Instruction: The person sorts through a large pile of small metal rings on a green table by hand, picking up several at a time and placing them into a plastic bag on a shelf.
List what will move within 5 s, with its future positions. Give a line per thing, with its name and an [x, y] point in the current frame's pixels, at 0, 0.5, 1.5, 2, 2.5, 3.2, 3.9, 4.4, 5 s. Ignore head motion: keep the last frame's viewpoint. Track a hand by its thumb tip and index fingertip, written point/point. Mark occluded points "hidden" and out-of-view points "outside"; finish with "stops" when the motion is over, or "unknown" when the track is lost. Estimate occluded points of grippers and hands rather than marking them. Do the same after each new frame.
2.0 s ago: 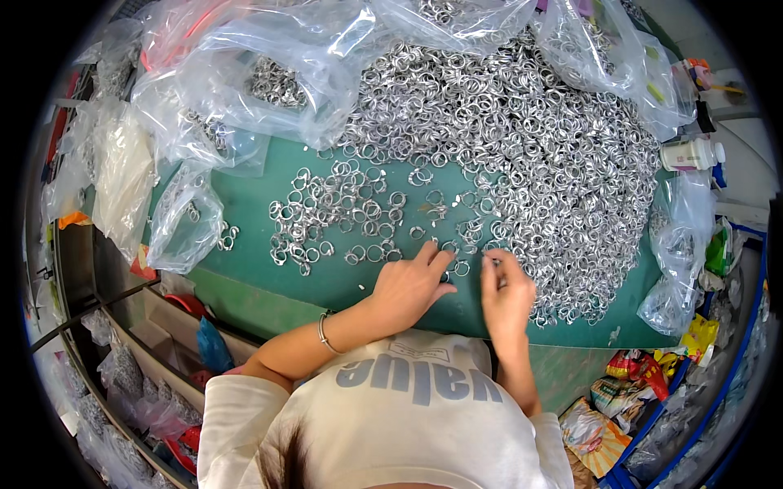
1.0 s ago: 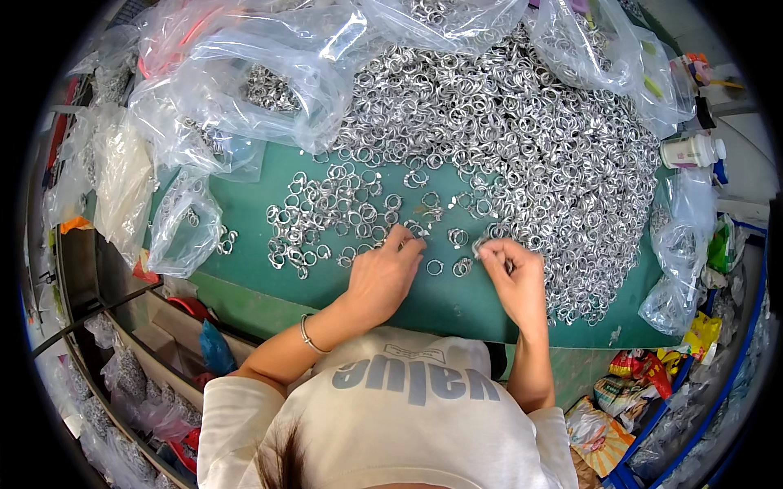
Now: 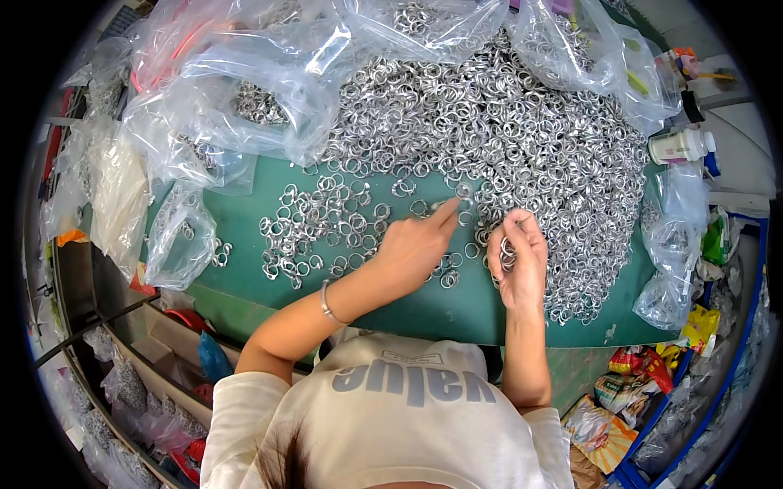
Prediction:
small bunch of silver metal rings: [507, 253] hidden hidden hidden hidden [483, 257] [501, 298] [502, 310] [493, 312]
left hand: [429, 242]/[448, 218] [397, 237]/[406, 223] [396, 280]/[402, 269] [392, 278]/[397, 264] [432, 273]/[430, 263] [408, 273]/[414, 284] [412, 248]/[416, 261] [458, 281]/[461, 270] [465, 284]/[464, 275]
right hand: [510, 216]/[501, 224] [438, 260]/[439, 241] [467, 270]/[474, 255] [469, 268]/[479, 246] [457, 259]/[457, 243] [458, 252]/[458, 249] [498, 276]/[489, 272] [482, 299]/[493, 286] [483, 303]/[491, 296]

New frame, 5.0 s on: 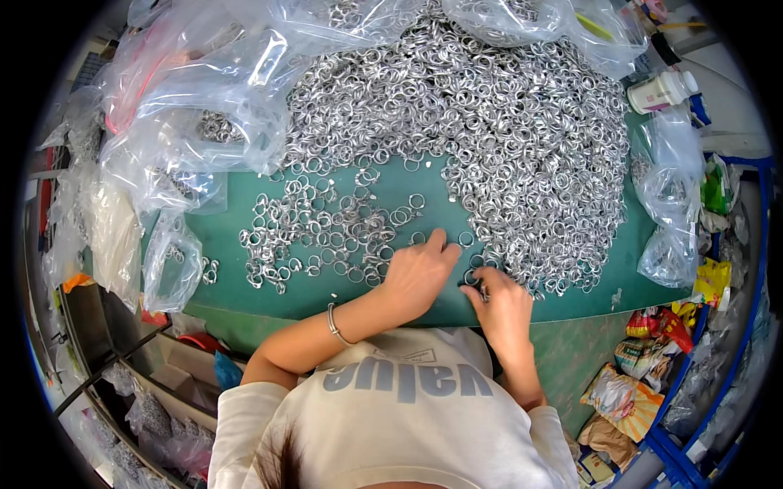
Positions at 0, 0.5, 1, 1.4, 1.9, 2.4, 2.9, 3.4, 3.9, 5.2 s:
handful of silver metal rings: hidden [414, 293] [420, 292] [435, 285] [396, 313] [386, 309] [390, 316] [384, 316] [390, 292] hidden
left hand: [451, 266]/[447, 256] [417, 265]/[418, 288] [428, 253]/[443, 266] [439, 248]/[456, 265] [416, 286]/[432, 295] [396, 273]/[408, 301] [402, 285]/[416, 296] [396, 278]/[400, 310] [417, 289]/[426, 289] [422, 263]/[432, 265]
right hand: [472, 283]/[479, 275] [499, 271]/[479, 267] [427, 285]/[423, 281] [499, 251]/[492, 243] [407, 263]/[414, 229] [418, 265]/[427, 230] [437, 260]/[443, 229] [452, 242]/[459, 220] [460, 214]/[461, 205] [453, 213]/[455, 211]

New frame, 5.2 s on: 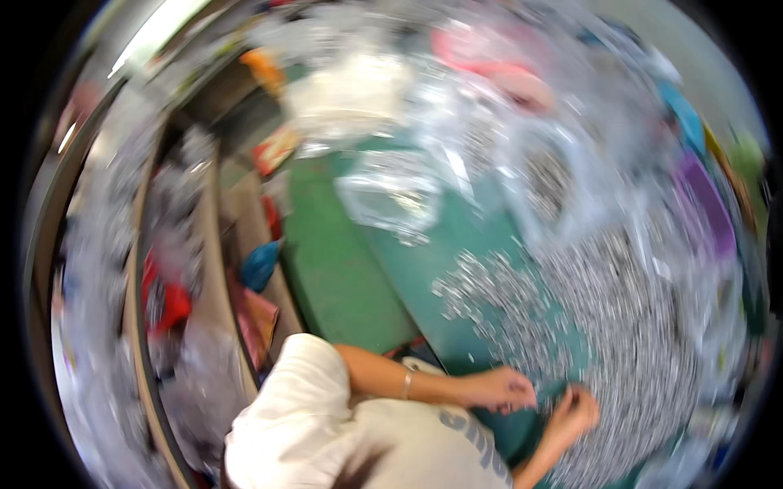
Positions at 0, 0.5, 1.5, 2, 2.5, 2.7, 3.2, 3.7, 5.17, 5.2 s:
left hand: [532, 401]/[530, 407] [502, 382]/[503, 379] [96, 287]/[99, 290] [105, 293]/[107, 296] [94, 287]/[92, 285] [85, 282]/[85, 281] [306, 287]/[322, 271] [525, 389]/[532, 383] [520, 389]/[536, 380] [524, 389]/[539, 381]
right hand: [568, 392]/[570, 392] [503, 386]/[511, 381] [426, 371]/[431, 363] [424, 361]/[428, 354] [412, 365]/[417, 357] [419, 369]/[424, 360] [508, 421]/[510, 418] [531, 417]/[543, 409] [543, 416]/[556, 409] [547, 415]/[560, 407]

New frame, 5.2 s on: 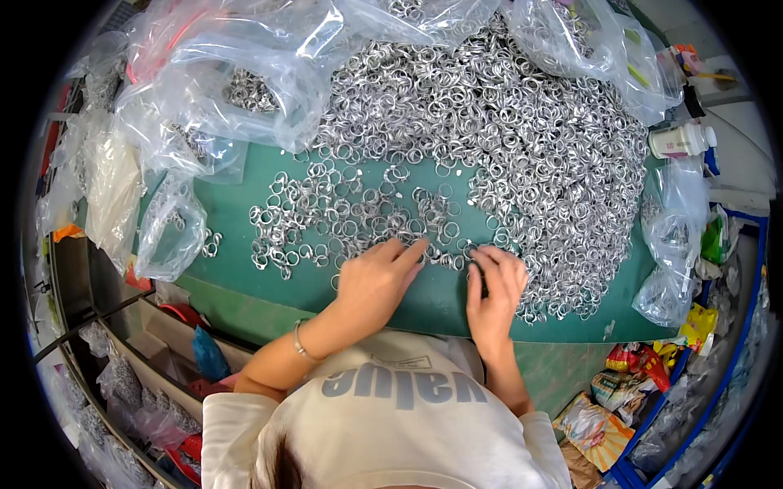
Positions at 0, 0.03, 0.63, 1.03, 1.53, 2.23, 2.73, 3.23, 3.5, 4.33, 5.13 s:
handful of silver metal rings: hidden hidden [437, 292] [421, 319] [428, 313] [438, 308] [446, 304] [400, 324] [389, 297] hidden [409, 294]
left hand: [414, 269]/[420, 248] [419, 266]/[425, 246] [463, 295]/[458, 290] [446, 296]/[444, 321] [450, 290]/[451, 309] [468, 232]/[474, 226] [469, 277]/[465, 303] [421, 300]/[425, 320] [421, 296]/[428, 295] [458, 230]/[459, 225] [422, 273]/[443, 282]
right hand: [468, 269]/[472, 252] [471, 264]/[476, 248] [470, 300]/[473, 292] [458, 277]/[466, 267] [480, 295]/[494, 274] [504, 242]/[508, 235] [485, 294]/[490, 280] [426, 289]/[422, 251] [470, 292]/[471, 278] [480, 261]/[485, 248] [469, 256]/[468, 249]

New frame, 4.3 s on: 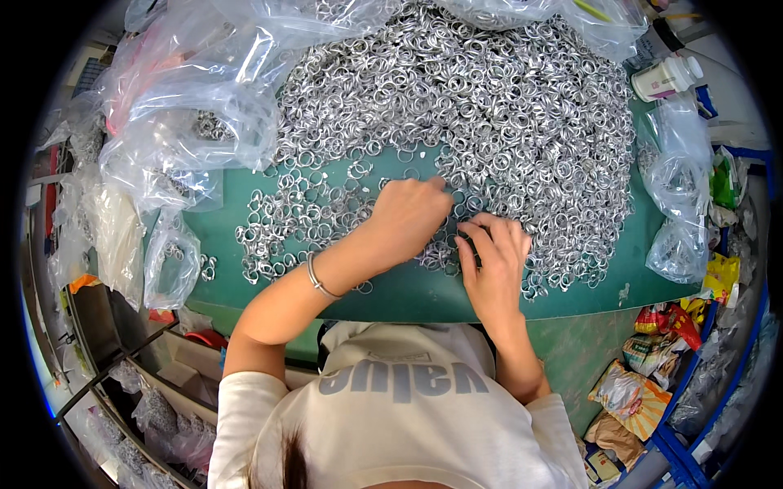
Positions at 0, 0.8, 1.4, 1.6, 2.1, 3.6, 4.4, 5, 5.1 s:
handful of silver metal rings: hidden [388, 287] [407, 308] [403, 323] [398, 312] [397, 248] [396, 260] hidden hidden
left hand: [437, 213]/[437, 208] [396, 264]/[422, 269] [409, 279]/[435, 296] [416, 307]/[430, 318] [414, 301]/[428, 304] [411, 238]/[419, 226] [410, 246]/[420, 233] [409, 262]/[422, 250] [398, 255]/[411, 244]
right hand: [463, 241]/[465, 227] [452, 238]/[449, 231] [445, 272]/[443, 268] [430, 250]/[437, 236] [440, 256]/[446, 240] [490, 247]/[492, 227] [410, 278]/[408, 248] [441, 265]/[464, 225] [420, 271]/[435, 231]

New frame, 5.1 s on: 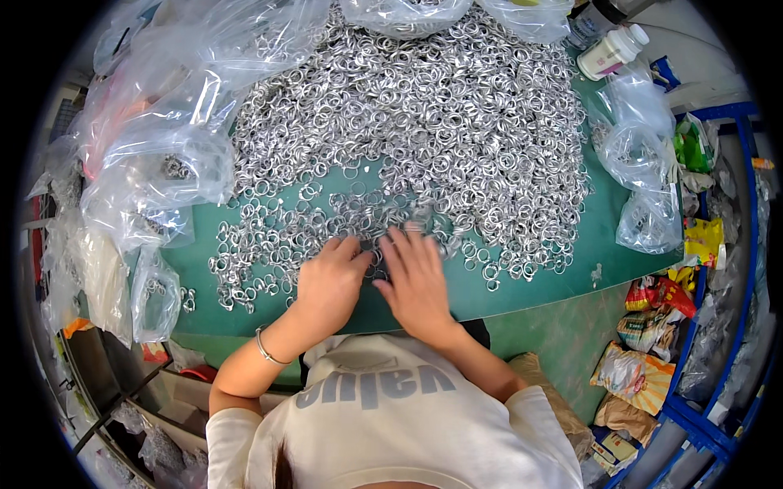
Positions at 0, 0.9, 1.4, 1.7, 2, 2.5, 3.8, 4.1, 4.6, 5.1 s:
a few silver metal rings: hidden hidden hidden hidden [427, 209] [439, 238] hidden hidden [429, 223] [427, 238]
left hand: [357, 269]/[368, 257] [400, 230]/[417, 210] [343, 222]/[349, 212] [352, 234]/[359, 224] [332, 226]/[338, 210] [331, 235]/[335, 223] [322, 249]/[322, 238] [321, 263]/[320, 251] [325, 282]/[322, 271] [339, 305]/[347, 294]
right hand: [382, 281]/[390, 240] [413, 275]/[419, 241] [428, 263]/[432, 237] [421, 224]/[434, 209] [418, 218]/[434, 202] [410, 230]/[412, 212] [381, 219]/[376, 207] [377, 231]/[375, 215] [397, 224]/[415, 225] [393, 232]/[391, 233]

